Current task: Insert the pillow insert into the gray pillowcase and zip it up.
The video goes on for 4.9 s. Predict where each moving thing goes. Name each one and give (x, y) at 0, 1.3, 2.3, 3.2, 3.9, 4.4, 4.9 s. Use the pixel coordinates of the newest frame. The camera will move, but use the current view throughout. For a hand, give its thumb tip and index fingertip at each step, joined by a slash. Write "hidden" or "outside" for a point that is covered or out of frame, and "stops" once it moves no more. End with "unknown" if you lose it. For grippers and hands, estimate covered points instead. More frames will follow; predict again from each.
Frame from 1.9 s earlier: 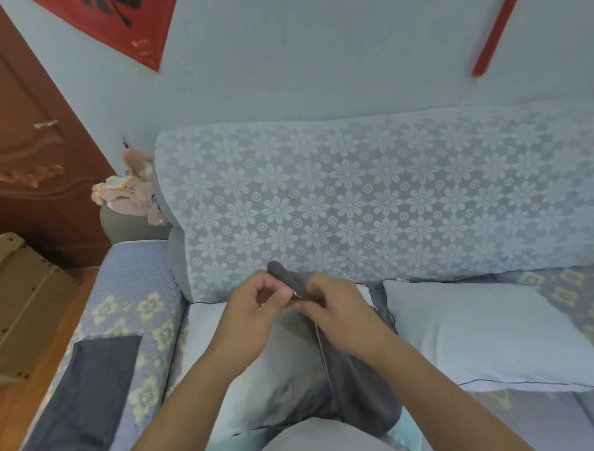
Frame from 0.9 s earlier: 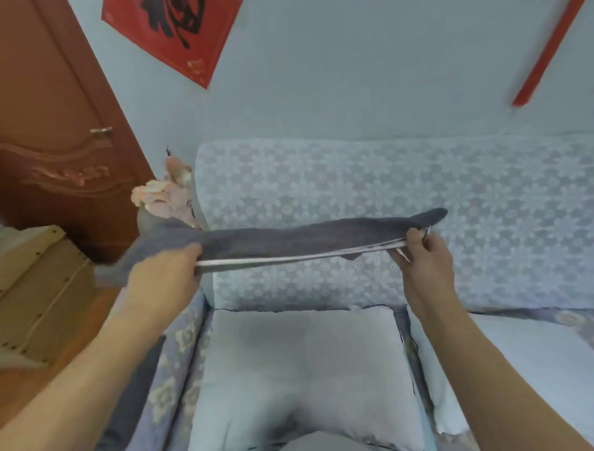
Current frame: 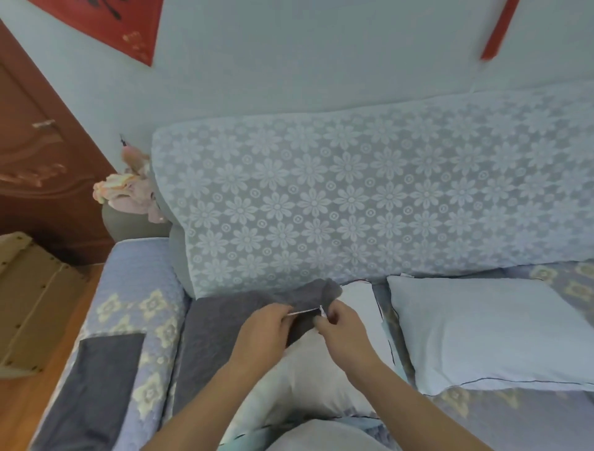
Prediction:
gray zippered pillowcase: (227, 333) (259, 228) (229, 231) (249, 280) (246, 234) (252, 268) (198, 230)
white pillow insert with red piping: (306, 367) (306, 367) (306, 367) (306, 367) (306, 367) (307, 324) (263, 200)
left hand: (290, 310)/(299, 313) (152, 85)/(172, 96) (188, 145)/(190, 160) (225, 252)/(254, 236) (252, 211)/(255, 192) (230, 263)/(233, 259) (193, 192)/(190, 186)
right hand: (319, 319)/(333, 323) (261, 145)/(271, 146) (200, 160)/(212, 159) (260, 234)/(249, 233) (354, 291)/(353, 292) (353, 287)/(365, 302) (296, 196)/(302, 210)

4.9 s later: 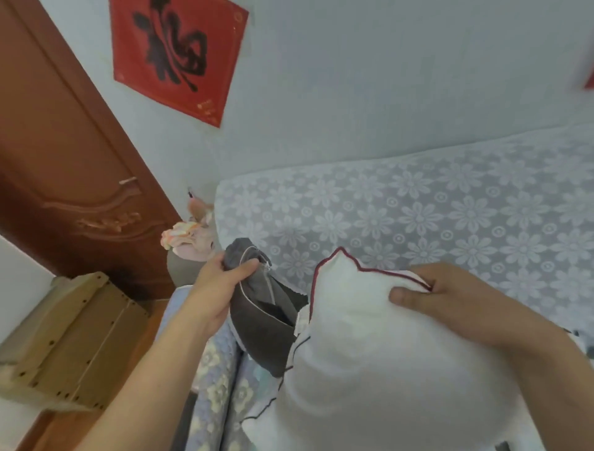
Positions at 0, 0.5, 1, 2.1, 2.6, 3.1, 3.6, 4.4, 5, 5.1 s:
gray zippered pillowcase: (262, 307) (233, 352) (234, 352) (311, 381) (302, 366) (318, 381) (329, 394) (285, 348) (263, 310) (265, 306)
white pillow insert with red piping: (385, 372) outside outside outside outside outside outside outside (257, 441) (258, 436)
left hand: (259, 265)/(255, 256) (256, 318)/(252, 299) (218, 350)/(260, 323) (307, 400)/(304, 361) (264, 324)/(274, 323) (277, 340)/(277, 347) (253, 347)/(262, 339) (215, 287)/(222, 288) (288, 351)/(291, 339) (277, 351)/(286, 334)
right hand: (386, 289)/(393, 304) (294, 329)/(277, 296) (273, 331)/(274, 330) (333, 327)/(334, 305) (391, 344)/(381, 326) (396, 345)/(383, 342) (489, 303)/(480, 322) (388, 342)/(376, 342) (338, 334)/(326, 331) (339, 335)/(327, 331)

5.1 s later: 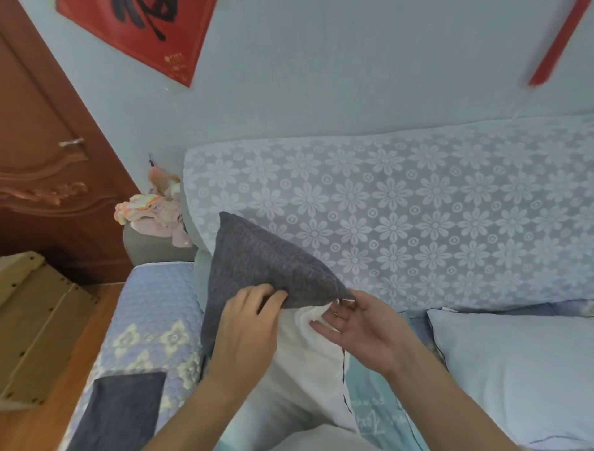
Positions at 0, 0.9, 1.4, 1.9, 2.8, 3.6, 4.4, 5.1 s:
gray zippered pillowcase: (260, 270) (283, 349) (284, 375) (290, 378) (385, 405) (418, 332) (439, 358) (455, 365)
white pillow insert with red piping: (297, 372) (311, 412) (325, 420) (317, 433) (276, 450) (326, 369) (359, 371) (346, 382)
left hand: (273, 313)/(281, 297) (289, 326)/(290, 303) (319, 333)/(314, 298) (332, 346)/(329, 295) (307, 372)/(305, 363) (228, 269)/(227, 288) (317, 285)/(324, 293) (323, 365)/(314, 329)
right hand: (336, 294)/(324, 291) (370, 283)/(344, 291) (352, 347)/(355, 343) (359, 299)/(357, 286) (409, 376)/(408, 323) (482, 302)/(489, 299) (545, 404)/(587, 392) (404, 338)/(403, 339)

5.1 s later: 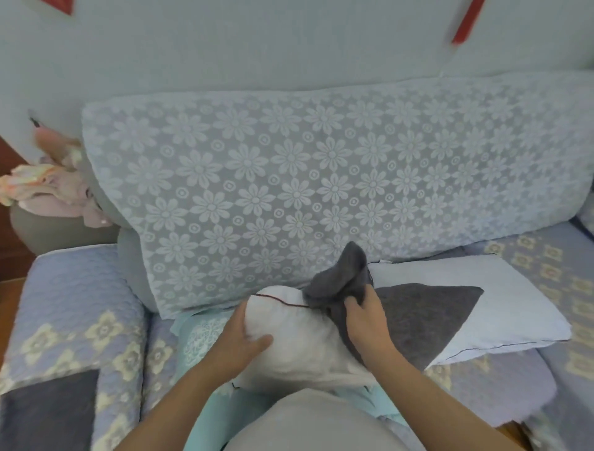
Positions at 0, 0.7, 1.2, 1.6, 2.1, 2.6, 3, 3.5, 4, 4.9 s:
gray zippered pillowcase: (394, 312) (337, 276) (356, 263) (359, 274) (359, 262) (370, 278) (375, 279) (359, 270) stops
white pillow insert with red piping: (297, 344) (285, 358) (326, 368) (334, 370) (332, 362) (330, 359) (323, 370) (325, 359) (328, 359) (310, 360)
left hand: (273, 332)/(262, 298) (348, 372)/(335, 362) (359, 320)/(338, 325) (351, 321)/(357, 322) (340, 302)/(334, 289) (313, 275)/(323, 284) (313, 273)/(321, 283) (300, 274)/(307, 284) (347, 289)/(329, 279) (318, 274)/(313, 279)
right hand: (350, 295)/(348, 296) (318, 279)/(333, 261) (399, 241)/(390, 235) (366, 292)/(368, 282) (370, 244)/(373, 263) (402, 246)/(401, 256) (330, 310)/(327, 306) (390, 295)/(388, 260) (364, 287)/(364, 263) (397, 284)/(391, 276)

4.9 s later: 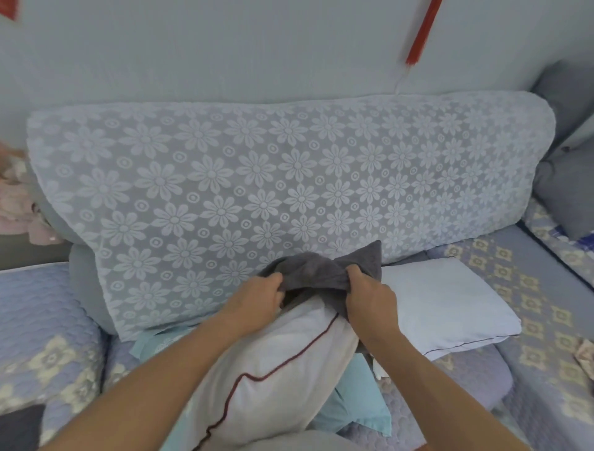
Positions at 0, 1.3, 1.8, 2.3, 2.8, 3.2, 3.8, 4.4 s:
gray zippered pillowcase: (325, 276) (272, 295) (272, 273) (264, 270) (262, 274) (266, 281) (258, 284) (270, 281)
white pillow insert with red piping: (274, 372) (225, 409) (236, 389) (232, 386) (220, 391) (216, 395) (213, 400) (219, 393)
left hand: (282, 283)/(277, 288) (248, 359)/(230, 348) (237, 311)/(255, 292) (216, 305)/(231, 281) (217, 306)/(235, 296) (248, 328)/(249, 325) (234, 346)/(239, 332) (236, 337)/(251, 324)
right hand: (358, 290)/(353, 283) (268, 363)/(281, 362) (289, 313)/(267, 291) (250, 337)/(260, 322) (250, 339)/(252, 339) (265, 325)/(256, 321) (259, 329)/(249, 328) (281, 341)/(273, 331)

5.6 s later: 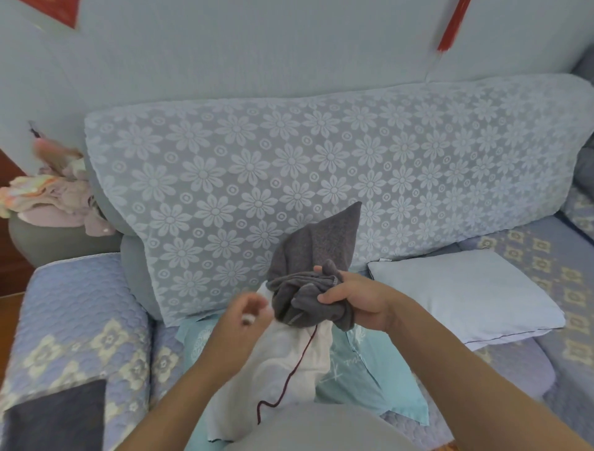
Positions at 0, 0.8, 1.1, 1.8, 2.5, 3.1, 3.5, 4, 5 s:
gray zippered pillowcase: (316, 265) (318, 272) (322, 283) (335, 293) (338, 287) (337, 287) (339, 289) (343, 284) (342, 282)
white pillow insert with red piping: (274, 363) (275, 375) (277, 376) (268, 355) (269, 353) (272, 349) (272, 349) (278, 340) (286, 354)
left hand: (275, 315)/(270, 307) (272, 325)/(275, 327) (275, 334)/(286, 330) (297, 350)/(314, 339) (306, 331)/(311, 341) (301, 328)/(299, 334) (299, 328)/(304, 332) (295, 368)/(283, 343) (286, 309)/(294, 312)
right hand: (318, 302)/(308, 276) (302, 330)/(283, 281) (323, 331)/(283, 298) (293, 324)/(298, 327) (305, 323)/(298, 291) (309, 337)/(298, 285) (317, 328)/(303, 293) (323, 300)/(317, 272) (322, 325)/(295, 282)

